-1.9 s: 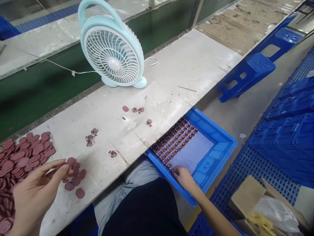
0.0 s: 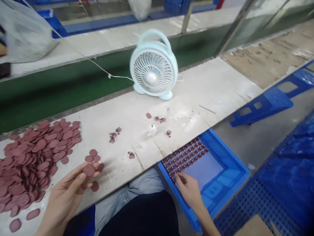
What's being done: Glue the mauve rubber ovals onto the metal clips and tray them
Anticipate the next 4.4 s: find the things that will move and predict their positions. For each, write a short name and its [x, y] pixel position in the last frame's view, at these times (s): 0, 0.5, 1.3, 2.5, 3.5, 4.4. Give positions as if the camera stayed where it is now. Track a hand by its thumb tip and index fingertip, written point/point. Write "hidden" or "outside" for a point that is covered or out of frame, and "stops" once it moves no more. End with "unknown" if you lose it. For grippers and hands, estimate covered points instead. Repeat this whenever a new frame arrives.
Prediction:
translucent glue bottle: [152, 130] [152, 130] [109, 170] [141, 140] [144, 133] [144, 133]
mauve rubber oval: [89, 170] [97, 182] [74, 187] [81, 184] [91, 178] [95, 181]
small metal clip: [131, 155] [131, 155] [131, 155] [131, 155] [107, 175] [96, 178]
left hand: [90, 172]/[91, 163] [92, 187]/[95, 176] [75, 192]/[85, 176] [82, 189]/[85, 177] [88, 183]/[91, 175] [93, 185]/[94, 188]
right hand: [174, 174]/[174, 178] [146, 124]/[139, 127] [76, 176]/[88, 166] [131, 138]/[126, 136] [103, 178]/[98, 174] [92, 180]/[90, 180]

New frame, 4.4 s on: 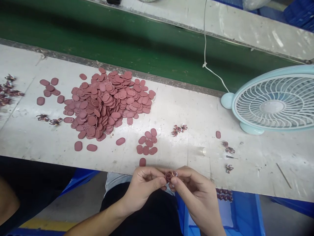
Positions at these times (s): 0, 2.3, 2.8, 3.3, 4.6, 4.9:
translucent glue bottle: [212, 153] [212, 153] [212, 153] [212, 153] [215, 198] [212, 197]
mauve rubber oval: [168, 177] [185, 207] [186, 208] [214, 214] hidden hidden
mauve rubber oval: [143, 162] hidden hidden [145, 176] [169, 179] [169, 180]
small metal clip: [172, 176] [186, 209] [187, 210] [215, 215] hidden hidden
right hand: [173, 180]/[172, 177] [184, 205]/[183, 204] [185, 205]/[184, 203] [237, 205]/[219, 200] [207, 194]/[202, 181] [199, 191]/[201, 178]

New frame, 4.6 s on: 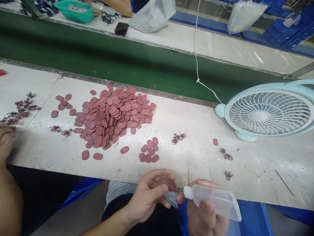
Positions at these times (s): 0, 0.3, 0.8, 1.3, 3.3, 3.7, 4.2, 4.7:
translucent glue bottle: [213, 200] [210, 199] [209, 199] [209, 201] hidden hidden [211, 160] [211, 160]
mauve rubber oval: [171, 185] [171, 185] [171, 185] [171, 185] [154, 176] [155, 175] [159, 180] [165, 183]
small metal clip: [183, 136] [183, 136] [183, 136] [183, 136] [189, 164] [191, 165] [187, 170] [169, 181]
left hand: [169, 187]/[169, 174] [170, 190]/[171, 178] [170, 188]/[172, 176] [170, 189]/[171, 177] [152, 177]/[154, 167] [153, 176]/[155, 167] [156, 182]/[159, 174] [164, 190]/[162, 184]
right hand: [205, 195]/[200, 184] [198, 192]/[199, 181] [197, 192]/[196, 182] [195, 194]/[195, 183] [190, 169]/[186, 164] [195, 168]/[193, 165] [190, 173]/[190, 174] [169, 187]/[167, 183]

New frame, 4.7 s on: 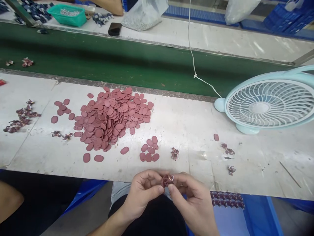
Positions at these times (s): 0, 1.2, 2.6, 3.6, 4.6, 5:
translucent glue bottle: [211, 155] [211, 155] [211, 155] [208, 179] [206, 195] [208, 196]
mauve rubber oval: [164, 181] [203, 189] [206, 215] hidden hidden hidden
mauve rubber oval: [143, 157] [144, 156] [137, 165] [170, 183] stops
small metal clip: [169, 180] [209, 191] [207, 216] hidden hidden hidden
left hand: [164, 188]/[162, 183] [145, 169]/[148, 161] [142, 167]/[141, 163] [172, 193]/[173, 173] [170, 183]/[172, 174] [169, 183]/[171, 173]
right hand: [169, 185]/[167, 181] [209, 195]/[210, 190] [213, 215]/[211, 217] [215, 178]/[198, 171] [191, 188]/[197, 178] [195, 192]/[197, 180]

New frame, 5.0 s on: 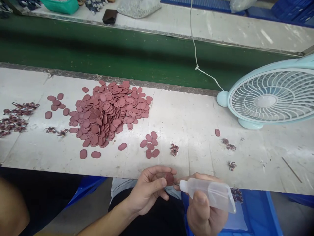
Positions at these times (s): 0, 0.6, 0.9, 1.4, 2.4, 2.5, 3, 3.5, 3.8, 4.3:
translucent glue bottle: [209, 193] [203, 153] [208, 153] stops
mauve rubber oval: [169, 179] [166, 179] [154, 171] [153, 171] [163, 177] [163, 176] [165, 174] [228, 202] [211, 210] [200, 204]
mauve rubber oval: [149, 153] [149, 153] [149, 153] [149, 153] [149, 153] [149, 153] [149, 153] [149, 155] [148, 158] [146, 163]
small metal clip: [174, 148] [174, 148] [174, 148] [177, 150] [168, 175] [168, 174] [170, 170] [233, 208] [215, 215] [202, 207]
left hand: [168, 179]/[170, 170] [163, 181]/[167, 171] [152, 171]/[155, 164] [152, 171]/[156, 165] [164, 182]/[162, 185] [164, 182]/[162, 185] [165, 179]/[164, 177] [146, 163]/[153, 158] [148, 165]/[150, 161] [146, 163]/[146, 162]
right hand: [195, 189]/[197, 177] [222, 155]/[209, 147] [192, 158]/[186, 153] [178, 150]/[176, 148] [167, 178]/[166, 177] [166, 178]/[165, 176] [172, 174]/[171, 172] [236, 208]/[235, 206] [214, 210]/[213, 211] [201, 203]/[203, 202]

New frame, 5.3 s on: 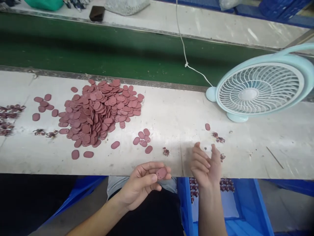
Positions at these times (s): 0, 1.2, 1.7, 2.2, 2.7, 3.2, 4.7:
translucent glue bottle: [205, 151] [200, 188] [202, 190] [202, 149] stops
mauve rubber oval: [161, 173] [164, 174] [164, 174] [159, 173] [151, 171] [158, 175] [217, 194]
small metal clip: [166, 151] [166, 151] [166, 151] [166, 151] [168, 153] [166, 175] [219, 198]
left hand: [158, 176]/[163, 165] [162, 176]/[166, 166] [162, 175]/[167, 166] [158, 174]/[163, 166] [149, 170]/[154, 163] [158, 181]/[160, 169] [145, 168]/[147, 165]
right hand: [213, 144]/[203, 143] [185, 181]/[189, 171] [187, 185]/[191, 173] [206, 147]/[200, 142] [166, 154]/[164, 151] [166, 179]/[165, 176] [219, 198]/[220, 195]

